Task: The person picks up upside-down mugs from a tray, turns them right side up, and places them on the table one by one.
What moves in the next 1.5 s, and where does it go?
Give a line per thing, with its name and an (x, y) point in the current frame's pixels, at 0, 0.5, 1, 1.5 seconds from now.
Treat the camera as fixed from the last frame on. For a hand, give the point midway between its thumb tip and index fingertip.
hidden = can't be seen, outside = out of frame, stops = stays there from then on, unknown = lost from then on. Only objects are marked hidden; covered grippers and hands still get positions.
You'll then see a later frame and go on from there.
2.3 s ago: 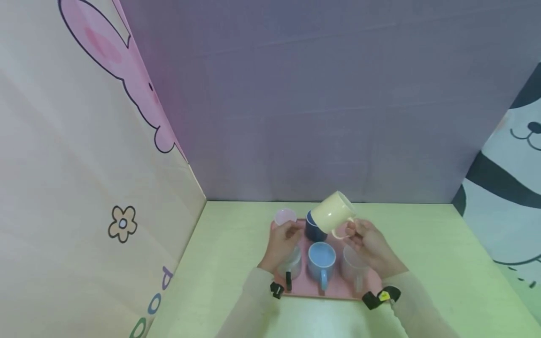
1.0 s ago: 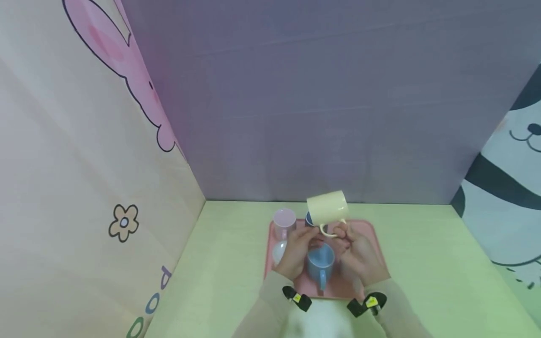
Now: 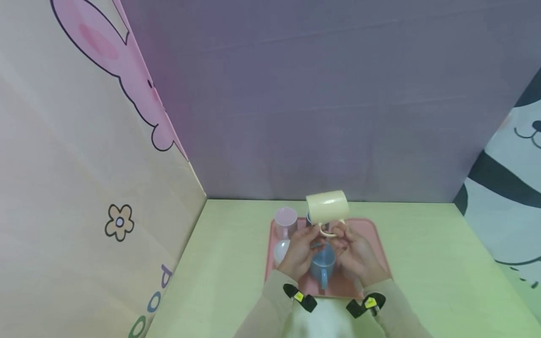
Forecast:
right hand: (344, 223) (342, 226) (337, 231) (335, 230)

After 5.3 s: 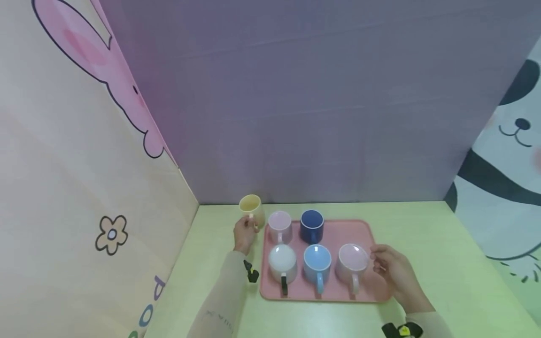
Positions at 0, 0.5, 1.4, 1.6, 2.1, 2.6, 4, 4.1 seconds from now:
right hand: (373, 249) (373, 249) (368, 261) (366, 265) (364, 272) (352, 276) stops

